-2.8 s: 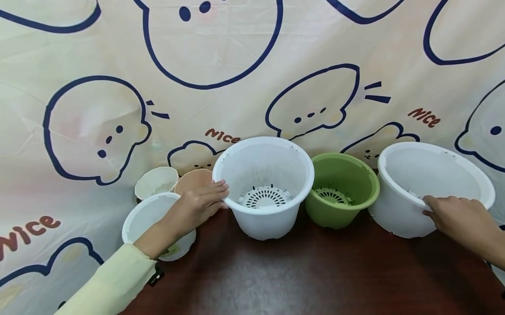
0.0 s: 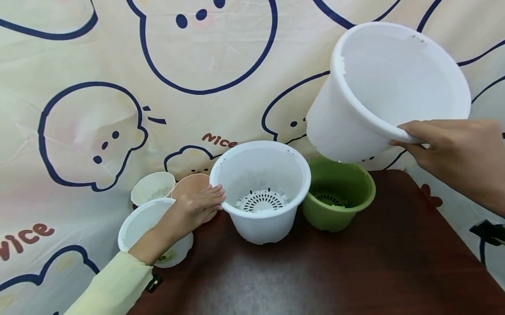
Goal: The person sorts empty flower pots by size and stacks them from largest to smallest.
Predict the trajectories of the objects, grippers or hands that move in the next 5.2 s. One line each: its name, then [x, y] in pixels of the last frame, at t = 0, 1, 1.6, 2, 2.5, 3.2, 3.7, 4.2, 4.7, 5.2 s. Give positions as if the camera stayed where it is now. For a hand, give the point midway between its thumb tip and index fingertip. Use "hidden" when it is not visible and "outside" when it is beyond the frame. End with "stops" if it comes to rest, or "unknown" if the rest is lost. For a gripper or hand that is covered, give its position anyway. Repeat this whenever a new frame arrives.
large white flower pot with chipped rim: [385, 94] [299, 97] [268, 125] [264, 144] [263, 161] [264, 177] [263, 180] [262, 182] stops
right hand: [385, 137] [312, 141] [281, 159] [277, 172] [277, 185] [273, 200] [270, 203] stops

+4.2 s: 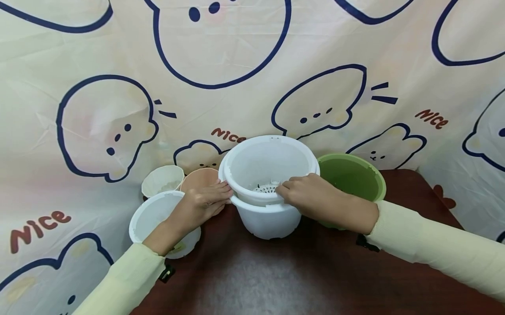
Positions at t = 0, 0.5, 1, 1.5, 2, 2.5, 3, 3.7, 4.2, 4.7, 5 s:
green flower pot: [346, 190] [346, 190] [346, 190] [346, 190] [346, 190] [346, 190] [344, 190] [346, 190] [361, 174] [373, 155] [375, 145]
right hand: [281, 199] [279, 199] [279, 202] [279, 200] [332, 183] [363, 210] [362, 209] [364, 205] [377, 197] [393, 180] [399, 168]

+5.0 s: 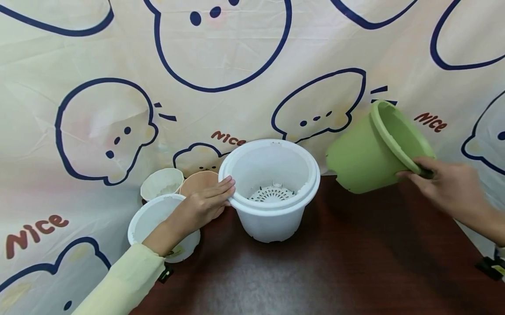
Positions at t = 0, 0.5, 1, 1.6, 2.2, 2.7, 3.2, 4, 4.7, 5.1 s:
green flower pot: [379, 149] [384, 135] [378, 120] [355, 110] [333, 106] [309, 110] [292, 123] [280, 143] [271, 164] [271, 171]
right hand: [400, 171] [404, 154] [400, 139] [379, 131] [357, 130] [330, 135] [309, 144] [291, 162] [280, 180] [280, 188]

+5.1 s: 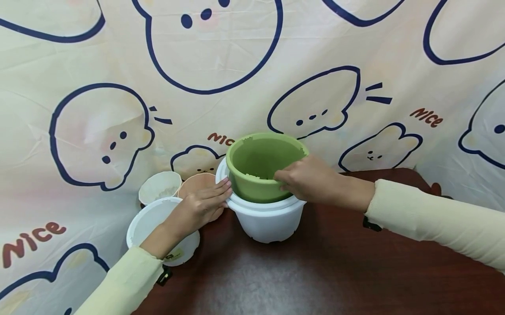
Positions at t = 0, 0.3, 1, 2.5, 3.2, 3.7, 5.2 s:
right hand: [276, 188] [277, 189] [275, 198] [279, 193] [270, 201] [296, 183] [305, 185]

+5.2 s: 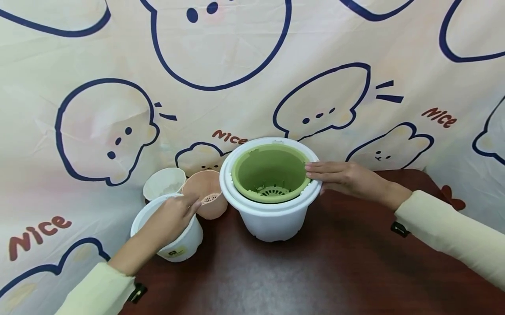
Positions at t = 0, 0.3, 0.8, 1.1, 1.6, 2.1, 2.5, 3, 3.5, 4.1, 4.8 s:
small white flower pot with label: [167, 228] [167, 228] [168, 227] [167, 228] [163, 231] [148, 224] [132, 204] [136, 171] [156, 139] [209, 129] [253, 142]
left hand: [196, 206] [183, 237] [169, 251] [168, 250] [156, 255] [138, 249] [123, 229] [124, 197] [141, 171] [196, 158] [236, 163]

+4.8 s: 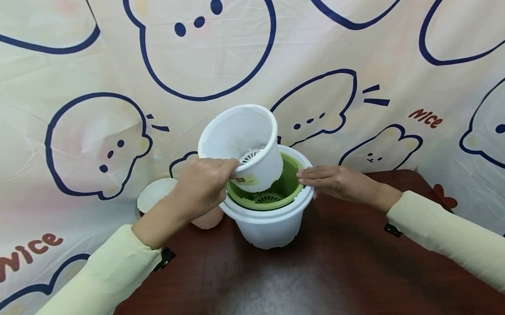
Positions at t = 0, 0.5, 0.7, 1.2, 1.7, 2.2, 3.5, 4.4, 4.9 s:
small white flower pot with label: [242, 149] [253, 164] [255, 167] [260, 174] [258, 176] [261, 178] [265, 180] stops
left hand: [227, 170] [236, 183] [237, 185] [246, 191] [255, 195] [262, 198] [273, 196] [272, 198] [265, 198]

